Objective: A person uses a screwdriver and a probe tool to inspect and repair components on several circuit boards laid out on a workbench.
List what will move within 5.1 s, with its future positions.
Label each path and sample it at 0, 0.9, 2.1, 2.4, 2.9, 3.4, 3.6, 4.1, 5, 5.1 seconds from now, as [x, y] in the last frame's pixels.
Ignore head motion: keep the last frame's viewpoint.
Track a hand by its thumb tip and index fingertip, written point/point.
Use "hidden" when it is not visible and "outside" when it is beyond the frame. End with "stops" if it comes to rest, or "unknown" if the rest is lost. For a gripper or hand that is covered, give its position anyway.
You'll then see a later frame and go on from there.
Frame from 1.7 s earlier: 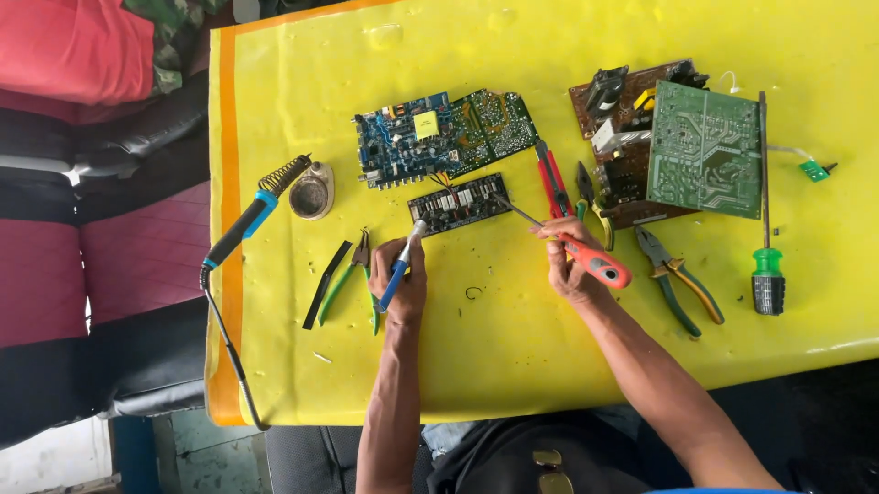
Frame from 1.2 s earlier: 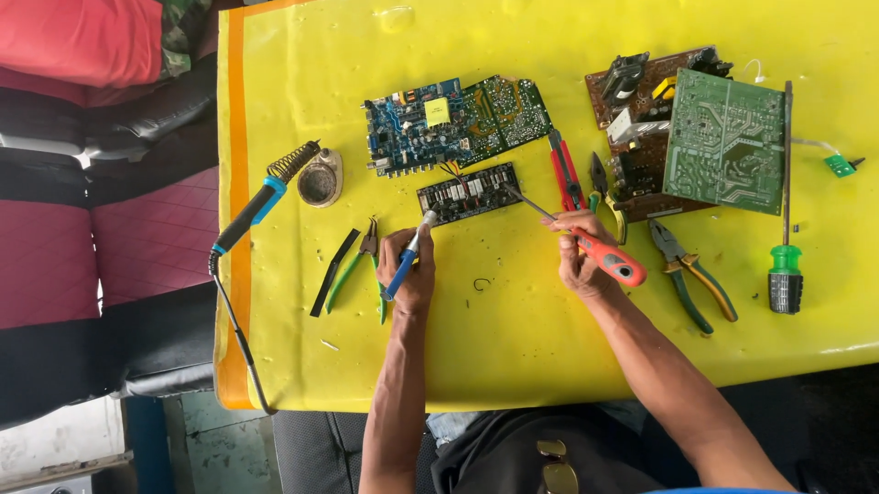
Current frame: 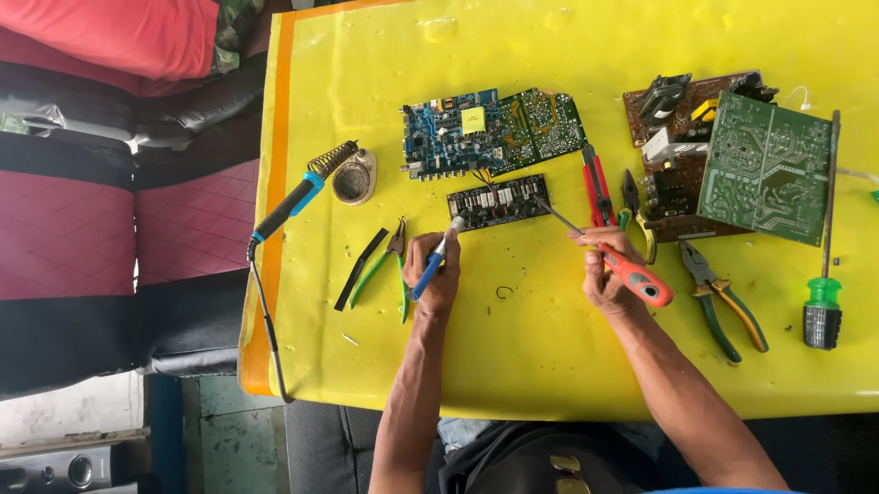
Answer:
left hand: [451, 233]/[443, 240] [453, 233]/[444, 241] [451, 232]/[443, 238] [453, 232]/[443, 238] [455, 235]/[445, 240] [463, 236]/[451, 238] [461, 235]/[449, 239] [460, 236]/[448, 240] [472, 236]/[456, 236] [472, 236]/[456, 236]

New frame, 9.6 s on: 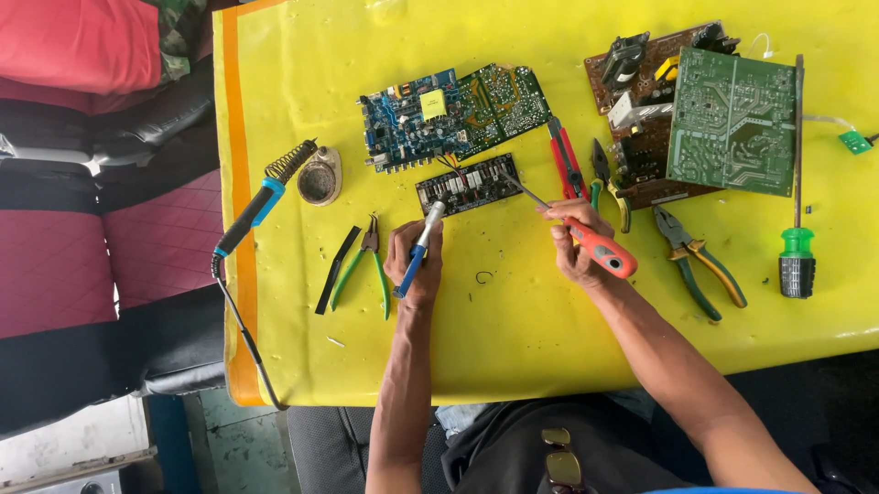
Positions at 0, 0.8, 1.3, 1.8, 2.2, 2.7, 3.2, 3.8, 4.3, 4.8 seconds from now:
red-handled screwdriver: [578, 231] [583, 217] [575, 196] [586, 167] [587, 186] [580, 195] [578, 189] stops
blue and white pen-shaped probe tool: [420, 250] [402, 241] [398, 226] [398, 218] [396, 225] [407, 221] stops
left hand: [437, 225]/[424, 226] [422, 218]/[412, 220] [427, 203]/[414, 206] [437, 194]/[420, 194] [428, 193]/[417, 199] [438, 190]/[424, 194] [439, 192]/[426, 196] [439, 192]/[423, 194] [445, 196]/[429, 199] [446, 197]/[431, 201]
right hand: [557, 228]/[550, 217] [556, 211]/[545, 204] [552, 190]/[544, 190] [526, 166]/[524, 170] [529, 173]/[523, 175] [527, 180]/[521, 183] [524, 176]/[517, 178] [521, 177]/[515, 181] stops

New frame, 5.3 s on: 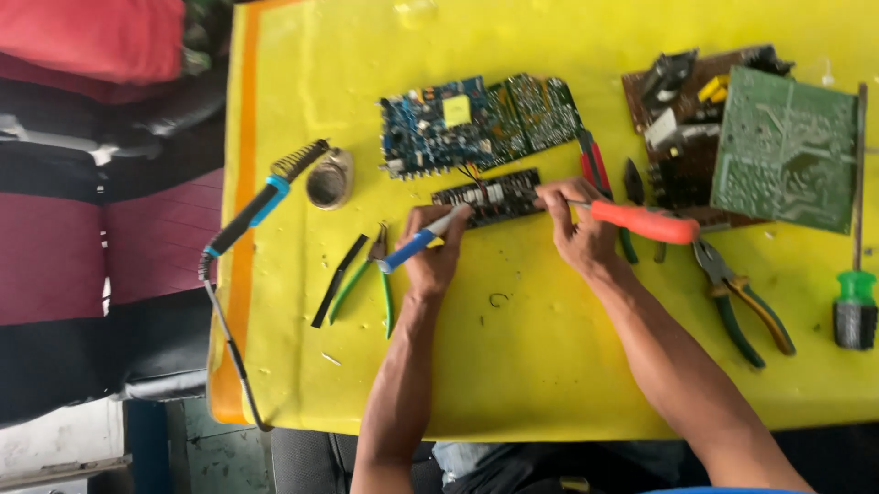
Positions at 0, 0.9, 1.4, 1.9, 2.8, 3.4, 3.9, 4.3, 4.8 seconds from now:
red-handled screwdriver: [610, 213] [634, 212] [637, 201] [644, 191] [641, 195] [644, 192] [640, 193] [646, 210] [619, 206]
blue and white pen-shaped probe tool: [424, 237] [413, 234] [409, 231] [410, 233] [407, 230] [410, 234] [412, 234] stops
right hand: [550, 194]/[539, 197] [570, 190]/[555, 195] [574, 185]/[558, 193] [583, 180]/[570, 190] [582, 182]/[572, 195] [581, 183]/[570, 193] [577, 184]/[565, 196] [575, 195]/[560, 201] [553, 197]/[542, 203]

